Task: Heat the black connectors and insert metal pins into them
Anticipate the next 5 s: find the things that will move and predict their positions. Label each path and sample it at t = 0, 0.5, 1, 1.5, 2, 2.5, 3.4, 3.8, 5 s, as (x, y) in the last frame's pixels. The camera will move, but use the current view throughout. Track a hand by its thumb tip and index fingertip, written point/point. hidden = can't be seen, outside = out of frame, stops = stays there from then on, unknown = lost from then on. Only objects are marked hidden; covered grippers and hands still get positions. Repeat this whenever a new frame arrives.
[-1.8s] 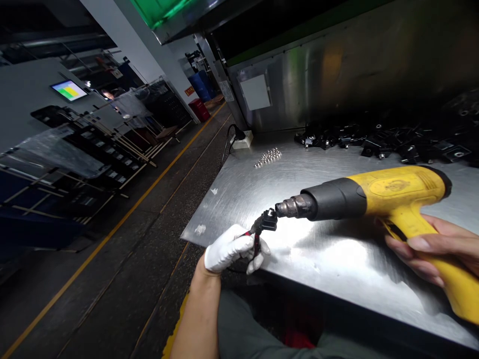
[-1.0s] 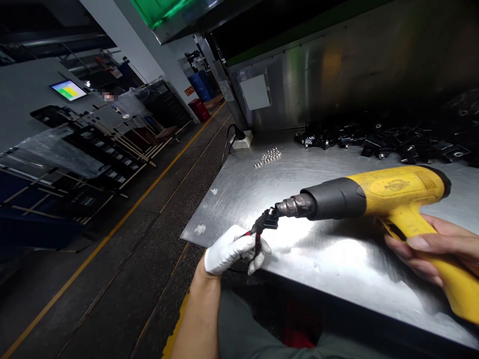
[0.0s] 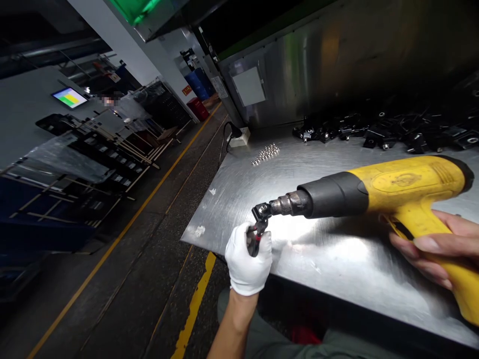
yellow heat gun: (397, 186) (396, 187) (396, 186) (399, 186) (398, 186) (396, 191) (394, 193) (393, 193) (224, 195)
right hand: (420, 240)/(400, 246) (419, 239)/(400, 247) (418, 239)/(399, 246) (424, 240)/(405, 250) (424, 242)/(407, 251) (425, 245)/(403, 255) (417, 248)/(405, 257) (413, 246)/(402, 255) (212, 225)/(221, 218)

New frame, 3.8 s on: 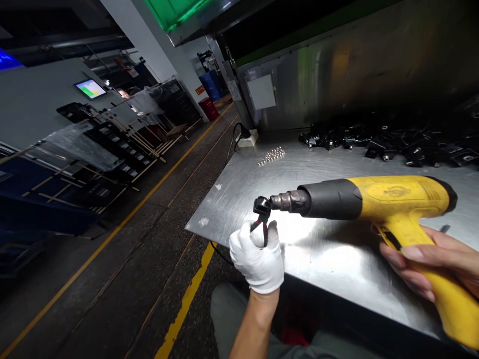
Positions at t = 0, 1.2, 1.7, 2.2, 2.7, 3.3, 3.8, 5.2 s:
yellow heat gun: (388, 199) (230, 190) (226, 187) stops
red-handled pliers: (263, 223) hidden (254, 235) (296, 223) (301, 226) (307, 230) (315, 227) (323, 235)
black connector: (262, 205) hidden (261, 210) (315, 212) (321, 220) (329, 225) (335, 221) (338, 224)
metal hex key: hidden (397, 240) (382, 209) (388, 214) (372, 223) (367, 229) (373, 225) (389, 236)
small metal pin insert: hidden hidden (262, 205) (299, 214) (328, 221) hidden hidden (347, 226)
right hand: (402, 249)/(392, 258) (216, 217)/(224, 212) (370, 201)/(378, 192) (383, 215)/(373, 214) (374, 230)/(358, 224) (371, 236)/(355, 229) (375, 229)/(365, 235) (387, 240)/(374, 241)

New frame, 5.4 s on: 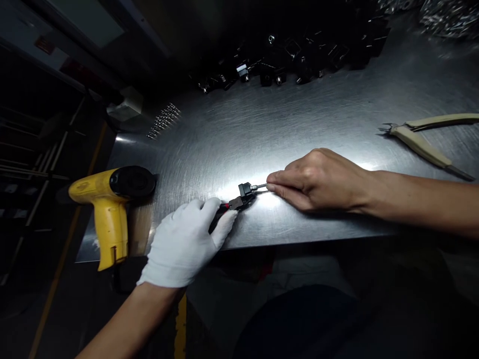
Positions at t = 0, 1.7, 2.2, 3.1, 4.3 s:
red-handled pliers: (229, 205) (231, 202) (230, 204) (252, 223) (323, 288)
black connector: (245, 189) (250, 193) (253, 195) (278, 210) hidden
metal hex key: (272, 184) (272, 181) (271, 185) (302, 166) (269, 167)
small metal pin insert: (254, 187) (258, 189) (260, 193) (285, 167) hidden
left hand: (233, 216)/(218, 214) (233, 214)/(220, 199) (233, 214)/(221, 200) (262, 236)/(246, 227) (337, 346)/(342, 319)
right hand: (275, 188)/(272, 191) (285, 183)/(285, 175) (277, 190)/(271, 191) (301, 170)/(300, 173) (267, 172)/(272, 176)

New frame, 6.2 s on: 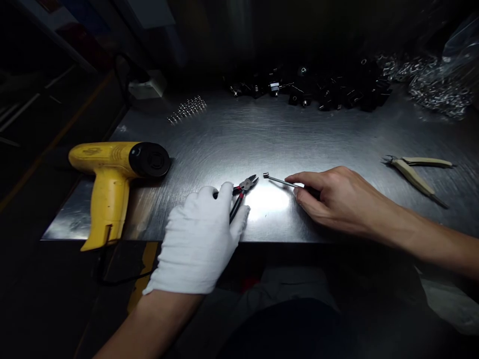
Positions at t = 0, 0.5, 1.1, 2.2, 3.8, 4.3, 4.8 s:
red-handled pliers: (241, 191) (245, 187) (250, 189) (253, 192) (226, 243) stops
small metal pin insert: (266, 176) (265, 175) (269, 177) (273, 179) (219, 217) stops
cream-handled cutters: (413, 171) (413, 171) (413, 171) (413, 171) hidden (240, 212) hidden
left hand: (247, 207)/(229, 200) (248, 201)/(235, 189) (250, 203)/(237, 196) (253, 206)/(241, 201) (229, 248)/(248, 257) (226, 246)/(246, 254) (223, 245)/(249, 253)
right hand: (300, 189)/(285, 178) (299, 183)/(286, 175) (304, 185)/(285, 176) (301, 194)/(297, 201) unknown

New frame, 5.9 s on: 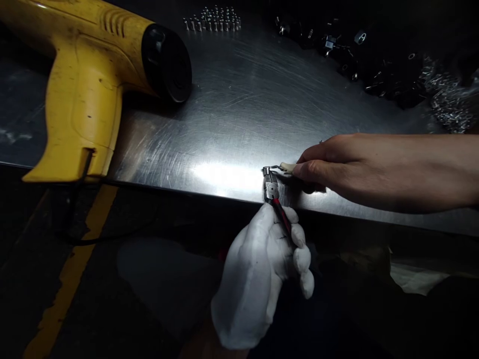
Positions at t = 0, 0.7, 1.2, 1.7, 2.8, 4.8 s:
cream-handled cutters: (293, 170) (292, 169) (289, 167) (285, 164) (291, 167) hidden
left hand: (279, 206)/(299, 217) (275, 207)/(299, 216) (271, 206)/(298, 223) (264, 208)/(299, 223) (266, 205)/(295, 220) unknown
right hand: (295, 172)/(322, 203) (291, 175)/(334, 200) (289, 176)/(322, 193) (294, 177)/(313, 196) (289, 180)/(320, 194) (473, 264)/outside

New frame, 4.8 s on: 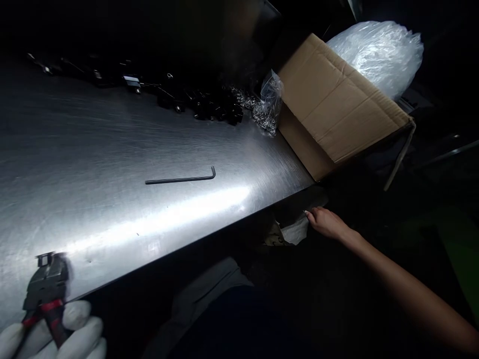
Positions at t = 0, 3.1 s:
right hand: (303, 216)/(309, 219) (229, 174)/(224, 165)

